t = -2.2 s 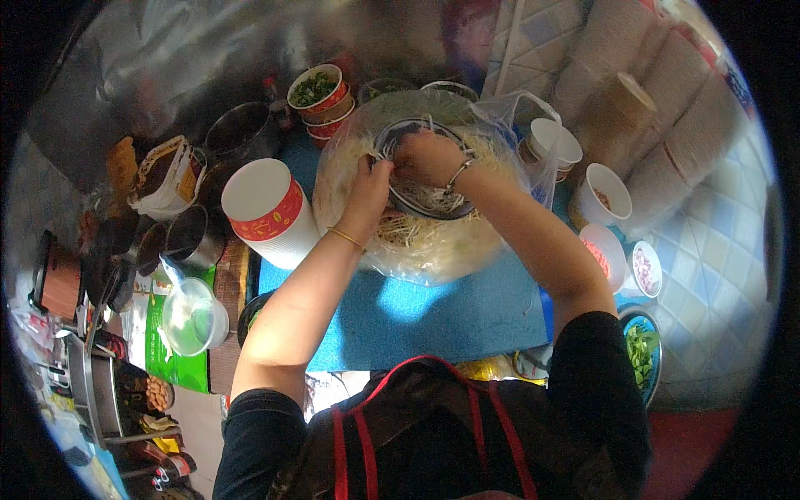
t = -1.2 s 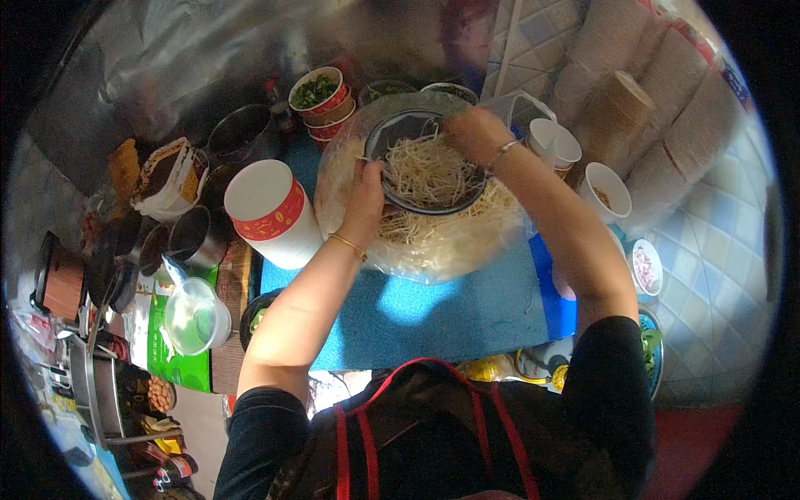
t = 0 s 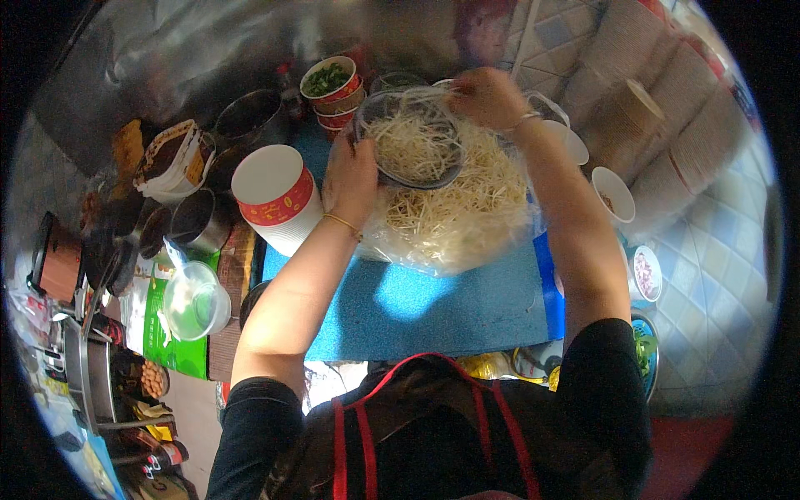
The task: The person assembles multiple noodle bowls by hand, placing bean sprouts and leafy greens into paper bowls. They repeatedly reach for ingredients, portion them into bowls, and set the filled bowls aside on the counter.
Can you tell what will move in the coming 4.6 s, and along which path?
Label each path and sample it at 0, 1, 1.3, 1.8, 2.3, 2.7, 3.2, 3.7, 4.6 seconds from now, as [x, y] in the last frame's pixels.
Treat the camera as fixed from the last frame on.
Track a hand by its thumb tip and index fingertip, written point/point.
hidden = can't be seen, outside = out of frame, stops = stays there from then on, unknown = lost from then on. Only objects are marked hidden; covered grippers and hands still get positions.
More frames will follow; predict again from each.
dark plastic bowl: [409, 140] [412, 134] [407, 122] [450, 156] [530, 275] [595, 355] [604, 353] [551, 352] [468, 309]
handful of leafy greens: hidden hidden hidden hidden hidden [642, 385] [611, 350] [552, 351] [472, 306]
left hand: [368, 138]/[363, 133] [385, 133]/[399, 136] [388, 120]/[395, 123] [444, 154]/[449, 159] [537, 251]/[534, 259] [585, 326]/[585, 325] [589, 331]/[590, 323] [522, 336]/[529, 329] [436, 297]/[441, 289]
right hand: [453, 110]/[454, 92] [485, 120]/[488, 118] [592, 210]/[597, 197] [604, 351]/[616, 342] [604, 388]/[622, 382] [639, 388]/[650, 385] [619, 357]/[630, 337] [599, 333]/[594, 330] [535, 296]/[538, 292]

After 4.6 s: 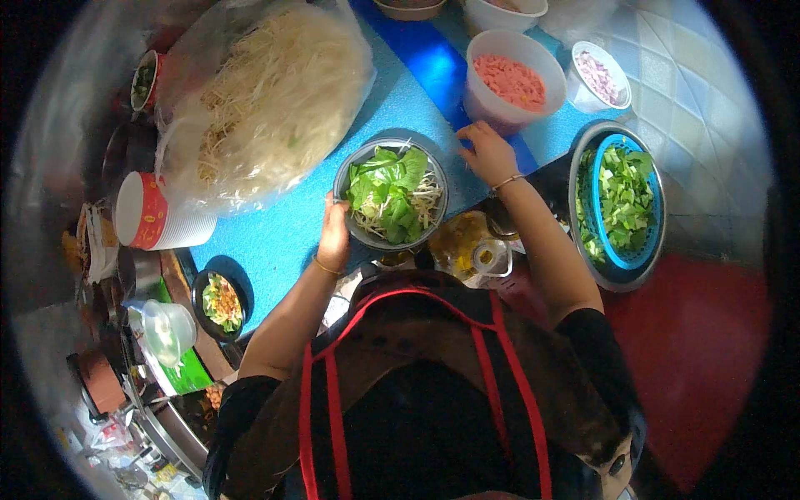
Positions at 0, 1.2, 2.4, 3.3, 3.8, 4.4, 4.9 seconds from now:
dark plastic bowl: [391, 195] [443, 90] outside stops
clear plastic bowl: [168, 331] [168, 331] [168, 331] [180, 334] [140, 341] [180, 288] [129, 160]
handful of leafy greens: [390, 191] [455, 78] hidden hidden hidden hidden hidden
left hand: [342, 203]/[349, 190] [284, 190]/[283, 158] [173, 392]/[171, 394] [171, 354]/[171, 362] [138, 372]/[145, 357] [161, 311]/[173, 296] [92, 180]/[102, 189]
right hand: [462, 148]/[465, 142] [532, 62]/[534, 75] outside [280, 102]/[264, 72] [322, 125]/[272, 112] [297, 95]/[273, 93] [281, 50]/[253, 34]

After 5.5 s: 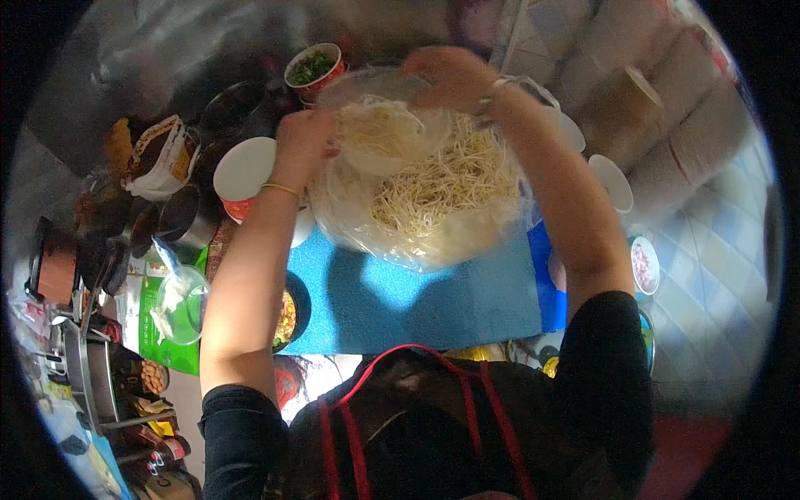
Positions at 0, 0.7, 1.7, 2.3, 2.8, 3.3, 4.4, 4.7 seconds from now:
clear plastic bowl: [382, 121] [366, 106] [380, 111] [398, 128] [367, 126] [346, 114] [566, 338] [588, 345]
handful of leafy greens: hidden hidden hidden hidden hidden hidden [625, 372] [645, 348]
left hand: [327, 109]/[337, 129] [311, 120]/[316, 127] [335, 107]/[331, 124] [343, 121]/[348, 144] [310, 141]/[306, 128] [284, 94]/[298, 96] [576, 309]/[570, 313] [591, 323]/[579, 325]
right hand: [413, 111]/[404, 72] [463, 189]/[460, 170] [429, 74]/[423, 61] [417, 105]/[415, 87] [489, 109]/[486, 103] [620, 349]/[636, 349] [620, 371]/[630, 372] [641, 355]/[650, 345]

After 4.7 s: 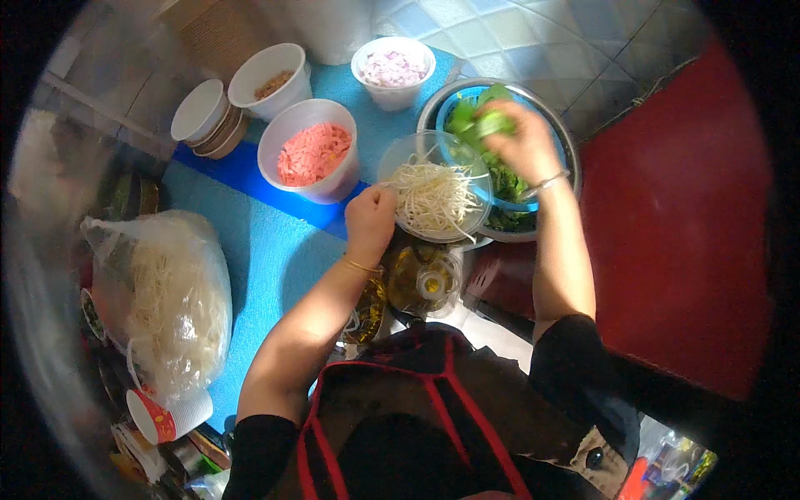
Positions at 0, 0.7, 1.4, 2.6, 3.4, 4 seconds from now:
clear plastic bowl: [434, 187] [264, 288] [56, 252] hidden [88, 263] [88, 263]
clear plastic bowl: outside outside outside [242, 492] [201, 437] [100, 365]
handful of leafy greens: [481, 122] [255, 274] [62, 221] hidden hidden hidden
left hand: [388, 189]/[386, 202] [226, 303]/[245, 312] [200, 367]/[188, 357] outside [194, 469]/[200, 457] [90, 361]/[98, 368]
right hand: [487, 134]/[483, 112] [224, 236]/[197, 211] [74, 211]/[82, 204] [165, 254]/[162, 228] [184, 292]/[163, 268] [135, 272]/[119, 260]

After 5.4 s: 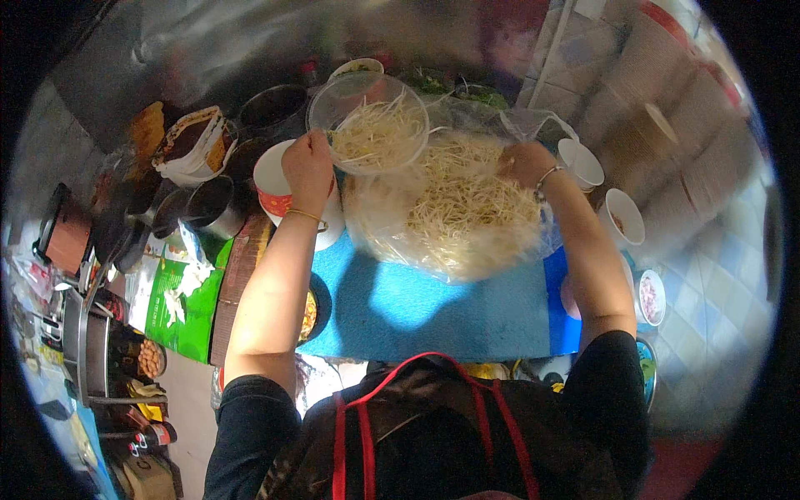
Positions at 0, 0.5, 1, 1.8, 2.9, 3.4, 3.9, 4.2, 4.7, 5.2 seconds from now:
clear plastic bowl: [369, 124] [431, 163] [379, 139] [359, 117] [596, 366] [592, 366] [572, 328] [575, 248] [491, 60] [484, 86]
handful of leafy greens: hidden hidden hidden hidden [645, 397] [594, 360] [570, 316] [569, 242] [495, 60] [485, 83]
left hand: [321, 131]/[320, 147] [381, 152]/[378, 172] [333, 141]/[334, 159] [302, 112]/[313, 118] [589, 338]/[574, 343] [584, 335]/[567, 344] [547, 296]/[530, 306] [511, 242]/[504, 230] [438, 275]/[422, 263] [411, 248]/[394, 237]
right hand: [497, 166]/[501, 160] [434, 146]/[438, 136] [493, 143]/[495, 121] [594, 270]/[603, 256] [642, 399]/[649, 393] [645, 354]/[645, 347] [621, 330]/[609, 343] [627, 242]/[620, 257] [513, 72]/[513, 83] [526, 93]/[516, 86]

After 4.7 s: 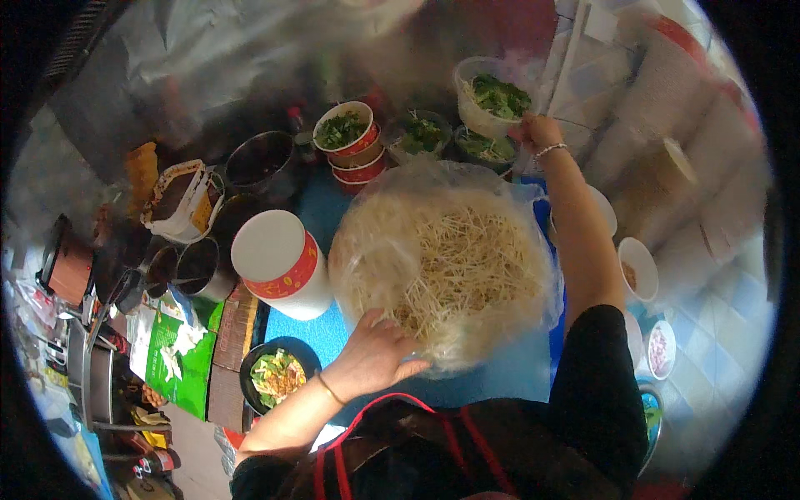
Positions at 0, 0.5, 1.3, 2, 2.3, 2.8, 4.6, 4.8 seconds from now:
clear plastic bowl: [495, 97] [489, 129] stops
handful of leafy greens: [500, 96] [490, 124] stops
left hand: [425, 366]/[410, 349] [399, 332]/[381, 319] [358, 342]/[352, 336] [314, 280]/[283, 256] [415, 300]/[425, 272] [485, 290]/[492, 282] [472, 341]/[491, 335] [454, 310]/[470, 297]
right hand: [521, 109]/[521, 123] [537, 150]/[524, 139] [481, 339]/[470, 322] [503, 293]/[511, 260] [546, 261]/[565, 227] [565, 246]/[562, 233] [580, 257]/[583, 240] [605, 241]/[605, 227]

